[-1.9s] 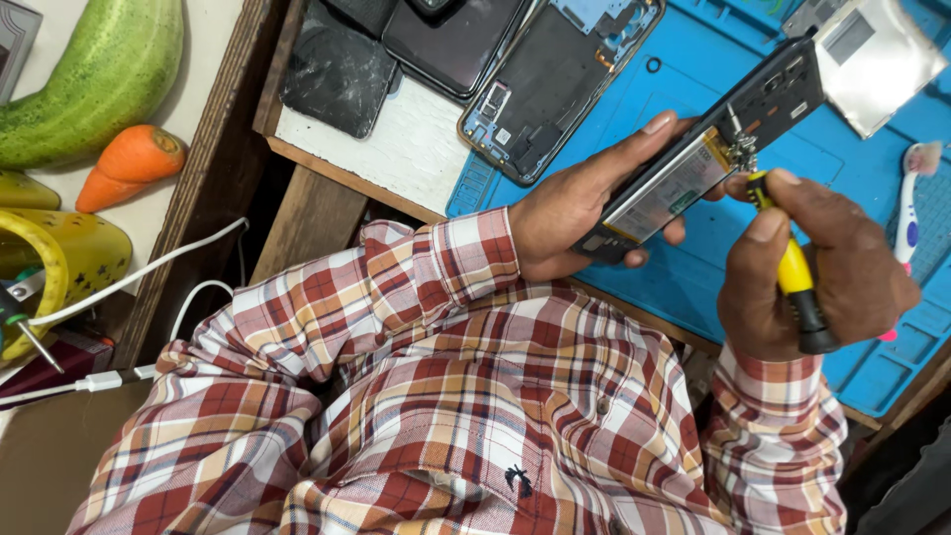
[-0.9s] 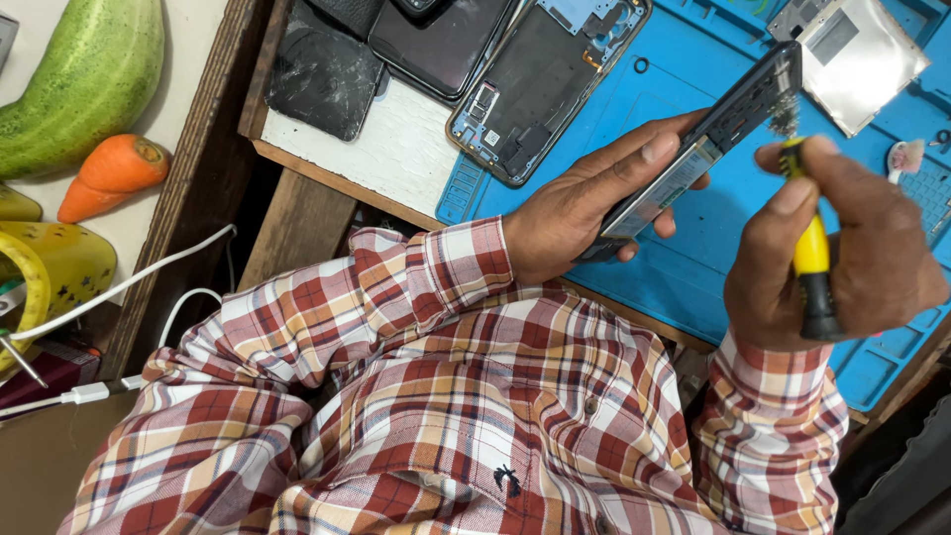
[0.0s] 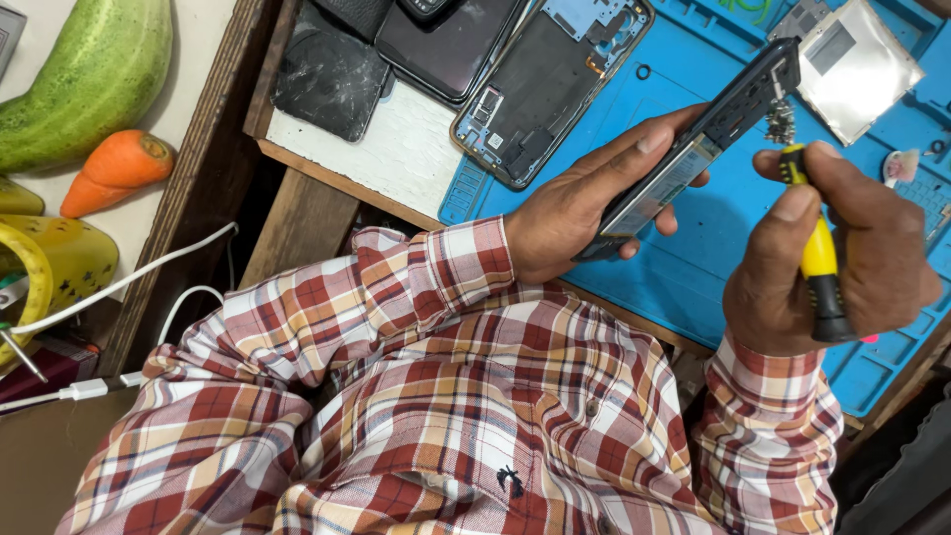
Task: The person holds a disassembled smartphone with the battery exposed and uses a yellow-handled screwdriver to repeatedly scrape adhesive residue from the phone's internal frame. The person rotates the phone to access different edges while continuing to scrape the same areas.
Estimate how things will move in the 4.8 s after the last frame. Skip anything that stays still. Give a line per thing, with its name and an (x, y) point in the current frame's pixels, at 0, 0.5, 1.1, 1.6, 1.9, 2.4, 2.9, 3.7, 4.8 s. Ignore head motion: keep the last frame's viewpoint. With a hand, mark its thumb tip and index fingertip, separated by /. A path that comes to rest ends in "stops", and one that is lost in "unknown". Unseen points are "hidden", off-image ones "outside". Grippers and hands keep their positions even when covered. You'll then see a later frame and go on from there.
black smartphone with exposed battery: (689, 153) (692, 155) (689, 151) (680, 136) (671, 126) (659, 119) (660, 125) (671, 123) (643, 122)
yellow and black screwdriver: (813, 232) (818, 227) (772, 254) (645, 334) (623, 344) (626, 342) (675, 346) (642, 342) (688, 364)
left hand: (654, 128)/(707, 103) (658, 138)/(711, 109) (658, 129)/(703, 107) (627, 108)/(702, 114) (612, 100)/(695, 111) (599, 94)/(683, 112) (592, 99)/(683, 120) (609, 109)/(687, 123) (570, 85)/(669, 110)
right hand: (811, 189)/(830, 167) (818, 178)/(837, 152) (763, 200)/(773, 186) (632, 289)/(634, 274) (603, 308)/(606, 293) (612, 309)/(614, 292) (655, 312)/(663, 299) (615, 312)/(620, 295) (671, 328)/(672, 317)

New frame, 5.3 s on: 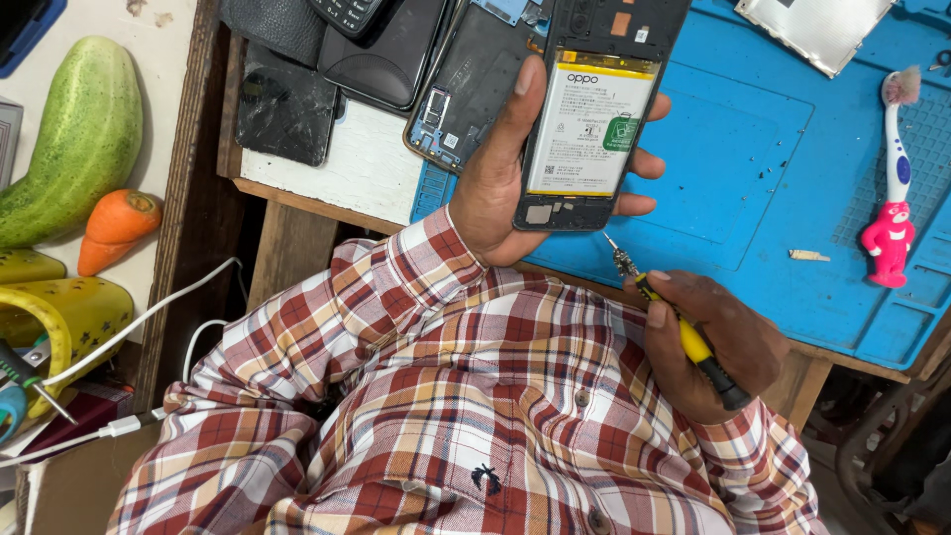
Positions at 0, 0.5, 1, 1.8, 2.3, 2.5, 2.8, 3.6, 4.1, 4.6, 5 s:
black smartphone with exposed battery: (605, 95) (610, 98) (596, 80) (586, 77) (601, 82) (612, 100) (617, 114) (620, 125) (630, 142) (587, 239) (577, 225)
yellow and black screwdriver: (684, 330) (684, 329) (651, 323) (641, 275) (664, 261) (663, 279) (691, 222) (692, 233) (765, 218) (761, 307) (762, 336)
left hand: (516, 79)/(631, 78) (520, 86)/(634, 84) (514, 63)/(627, 63) (508, 64)/(619, 56) (525, 68)/(639, 65) (536, 72)/(644, 74) (554, 85)/(653, 98) (554, 89)/(653, 106) (567, 108)/(663, 139) (555, 172)/(618, 236) (543, 176)/(609, 227)
right hand: (659, 294)/(663, 279) (658, 293)/(663, 277) (635, 283)/(642, 269) (630, 240)/(642, 225) (654, 223)/(661, 212) (651, 237)/(658, 225) (685, 186)/(690, 176) (687, 181)/(696, 163) (753, 179)/(770, 157) (744, 273)/(760, 258) (742, 293)/(757, 277)

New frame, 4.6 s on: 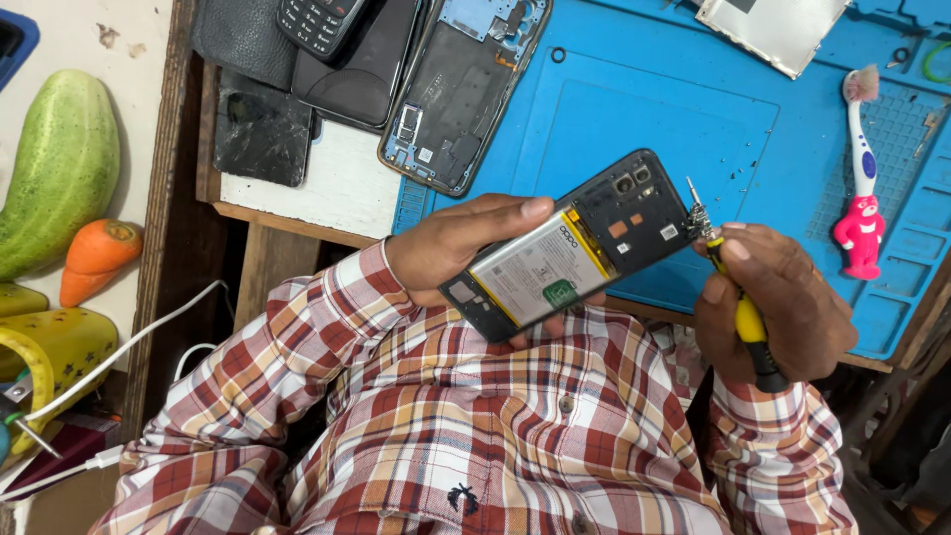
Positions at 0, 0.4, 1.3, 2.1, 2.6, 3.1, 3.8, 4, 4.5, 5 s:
black smartphone with exposed battery: (568, 245) (557, 233) (574, 269) (606, 232) (613, 227) (615, 227) (573, 143) (548, 108) (745, 337) (601, 71)
yellow and black screwdriver: (741, 305) (744, 333) (745, 320) (677, 336) (747, 324) (732, 317) (767, 337) (722, 263) (796, 273) (908, 289)
left hand: (531, 182)/(599, 241) (520, 186)/(589, 232) (561, 228)/(598, 275) (595, 249)/(630, 204) (591, 240)/(642, 191) (594, 243)/(639, 193) (503, 125)/(605, 133) (467, 92)/(590, 94) (558, 234)/(673, 333) (534, 67)/(617, 55)
right hand: (723, 271)/(738, 256) (723, 291)/(736, 275) (715, 276)/(729, 262) (661, 287)/(677, 272) (717, 276)/(730, 244) (714, 268)/(727, 246) (694, 293)/(698, 269) (699, 247)/(708, 232) (694, 257)/(709, 235) (846, 279)/(853, 256)

